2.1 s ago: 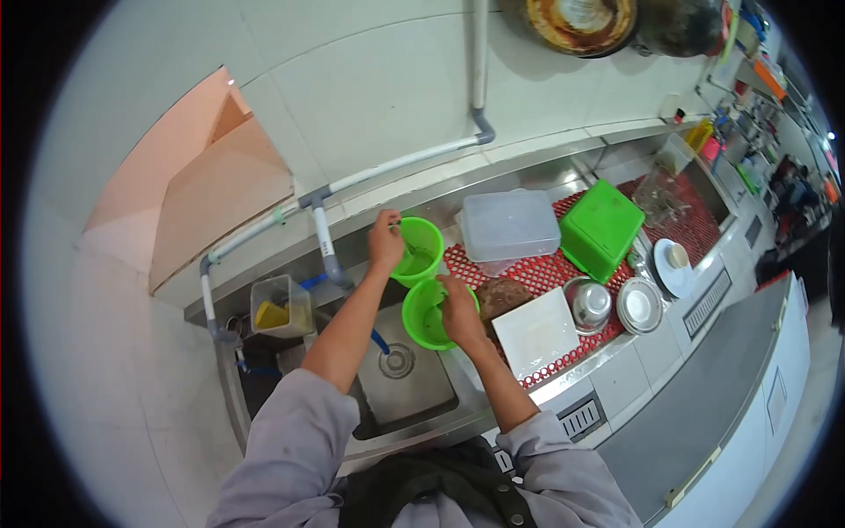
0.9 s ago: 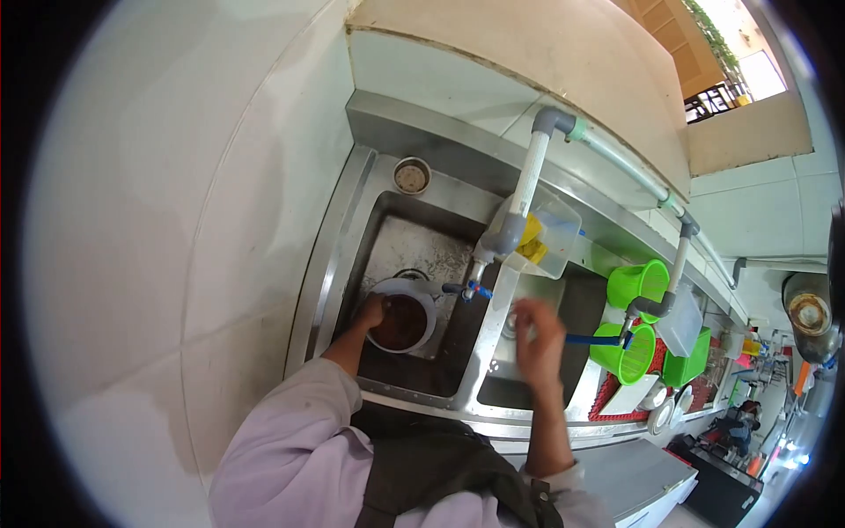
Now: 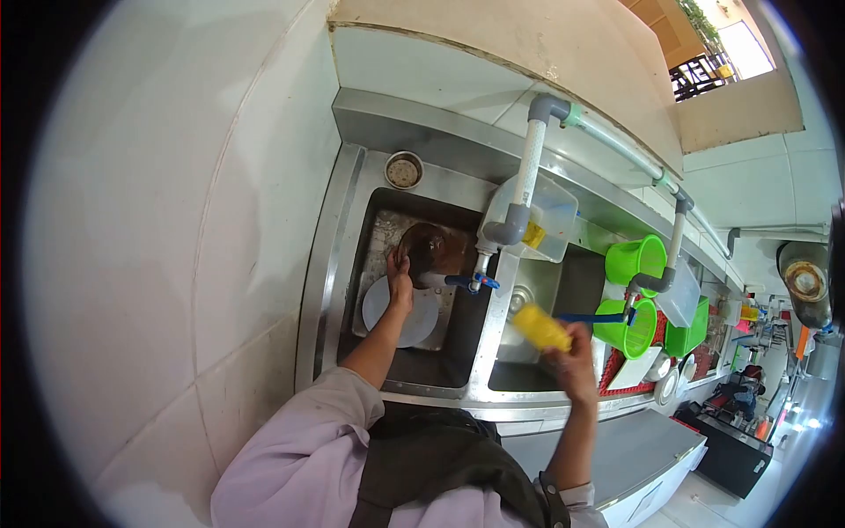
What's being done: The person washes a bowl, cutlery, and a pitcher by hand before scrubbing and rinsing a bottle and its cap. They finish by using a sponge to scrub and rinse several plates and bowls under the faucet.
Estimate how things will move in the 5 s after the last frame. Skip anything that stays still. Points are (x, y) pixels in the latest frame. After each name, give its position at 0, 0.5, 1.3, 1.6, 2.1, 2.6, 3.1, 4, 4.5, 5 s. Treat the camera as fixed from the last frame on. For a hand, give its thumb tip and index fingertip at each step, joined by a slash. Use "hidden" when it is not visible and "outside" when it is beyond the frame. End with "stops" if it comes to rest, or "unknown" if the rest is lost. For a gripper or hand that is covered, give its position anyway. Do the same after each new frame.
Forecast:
brown shallow bowl: (425, 255) (403, 294) (415, 275) (413, 301) (411, 295) (421, 284) (432, 280) (449, 290) (540, 345) (527, 316)
round white plate: (400, 312) (400, 312) (400, 312) (400, 312) (400, 312) (400, 312) (400, 312) (403, 312) (425, 273) (400, 297)
yellow sponge: (541, 329) (405, 308) (409, 294) (412, 272) (404, 299) (468, 295) (550, 288) (528, 221) stops
left hand: (406, 256)/(399, 245) (386, 287)/(383, 275) (389, 265)/(388, 262) (391, 282)/(394, 278) (388, 279)/(386, 275) (399, 281)/(392, 267) (414, 282)/(414, 252) (381, 299)/(373, 288) (414, 262)/(410, 252) (386, 296)/(378, 286)
right hand: (546, 343)/(557, 335) (402, 324)/(407, 296) (409, 301)/(411, 280) (415, 295)/(417, 278) (408, 307)/(410, 289) (451, 287)/(443, 288) (570, 294)/(543, 274) (466, 296)/(468, 282) (557, 358)/(550, 346) (529, 329)/(534, 322)

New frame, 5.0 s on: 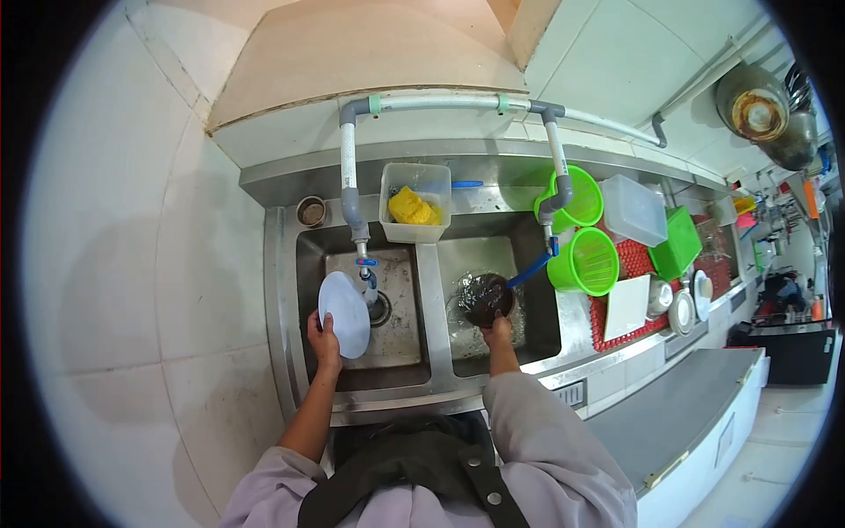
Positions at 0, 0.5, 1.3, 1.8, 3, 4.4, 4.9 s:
brown shallow bowl: (485, 300) (534, 326) (568, 328) (582, 325) stops
round white plate: (343, 314) (354, 339) (347, 348) (352, 335) (349, 372) (348, 362) (365, 317)
yellow sponge: (411, 206) (411, 206) (411, 206) (411, 206) (370, 337) (332, 369) (412, 197)
left hand: (327, 315)/(321, 309) (323, 337)/(317, 334) (316, 351)/(314, 343) (322, 344)/(318, 338) (320, 377)/(331, 361) (318, 370)/(333, 355) (353, 319)/(346, 311)
right hand: (495, 311)/(500, 304) (547, 339)/(551, 334) (581, 341)/(584, 331) (578, 349)/(597, 332) (379, 347)/(366, 324) (340, 374)/(335, 360) (403, 193)/(410, 188)

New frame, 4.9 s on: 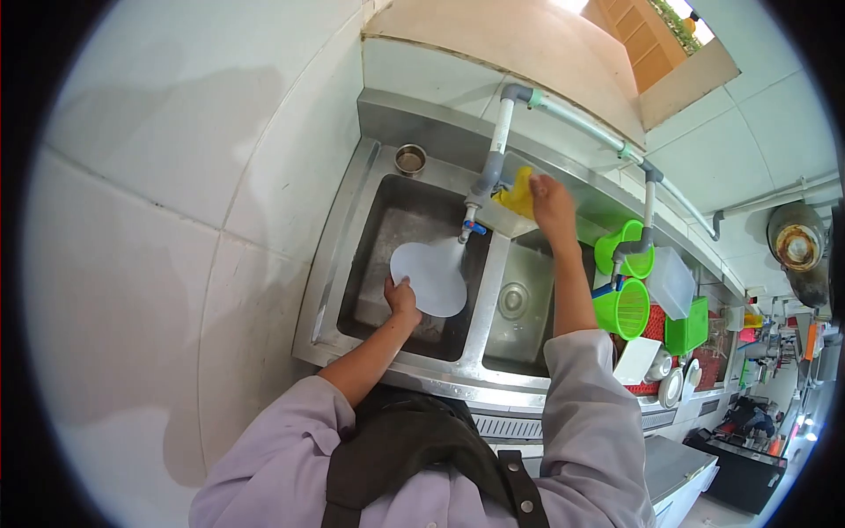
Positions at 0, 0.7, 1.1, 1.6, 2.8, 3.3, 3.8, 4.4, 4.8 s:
round white plate: (428, 279) (422, 267) (410, 247) (432, 257) (381, 275) (380, 272) (381, 280) (376, 290) (371, 290)
left hand: (408, 276)/(401, 266) (411, 267)/(403, 258) (403, 269)/(402, 249) (435, 285)/(451, 275) (360, 302)/(372, 275) (360, 300)/(371, 274) (366, 292)/(368, 274) (361, 298)/(361, 280) (355, 299)/(352, 280)
right hand: (535, 184)/(540, 182) (502, 233)/(487, 231) (459, 215)/(468, 240) (474, 226)/(480, 229) (410, 278)/(409, 275) (404, 286)/(406, 284) (445, 259)/(454, 249) (459, 242)/(472, 230) (476, 229)/(479, 219)

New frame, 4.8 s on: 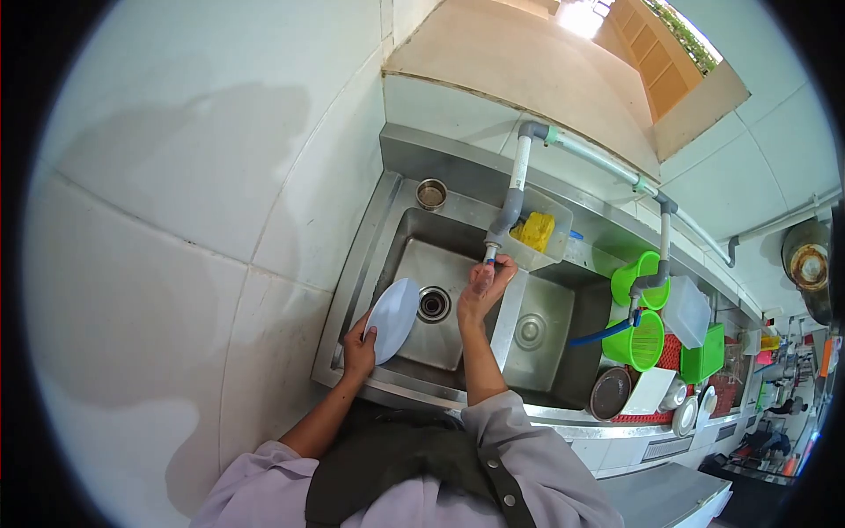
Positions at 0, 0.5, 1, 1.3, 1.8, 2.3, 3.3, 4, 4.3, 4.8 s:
round white plate: (391, 321) (377, 318) (341, 306) (343, 300) (402, 328) (429, 338) (398, 342) (419, 321) (433, 334) (433, 327)
round metal sink strainer: (430, 194) (430, 194) (428, 205) (434, 304) stops
gray scouring pad: hidden hidden hidden hidden hidden (540, 232) hidden (557, 264) (447, 310) (406, 323)
left hand: (374, 328)/(373, 310) (356, 330)/(353, 311) (308, 332)/(303, 320) (306, 323)/(302, 312) (380, 333)/(373, 317) (418, 311)/(403, 299) (364, 340)/(379, 326) (383, 313)/(403, 309) (398, 321)/(417, 318) (391, 313)/(413, 310)
right hand: (493, 268)/(496, 256) (485, 302)/(488, 295) (428, 211)/(437, 211) (435, 306)/(442, 304) (431, 324)/(424, 322) (460, 350)/(465, 324) (520, 225)/(525, 217) (561, 266)/(564, 254) (448, 319)/(452, 311) (417, 327)/(417, 320)

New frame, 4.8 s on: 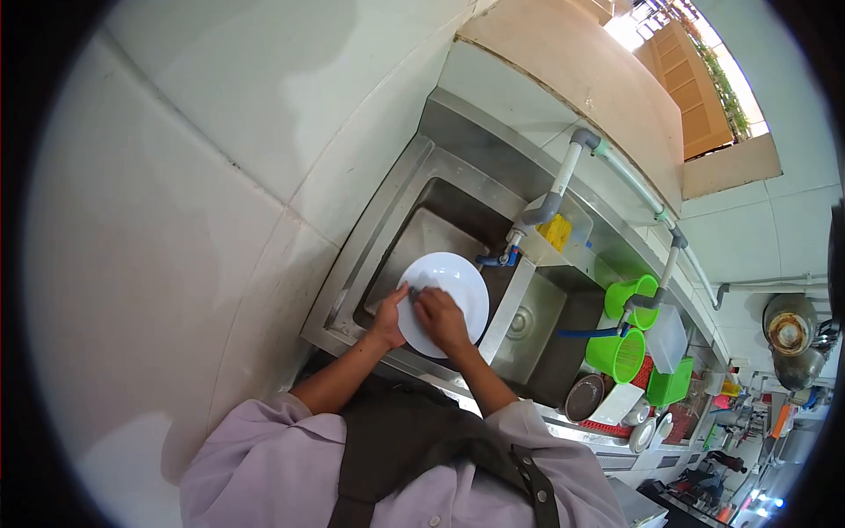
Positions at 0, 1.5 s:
gray scouring pad: (416, 294) (423, 268)
right hand: (427, 301)/(429, 293) (423, 281)/(421, 271)

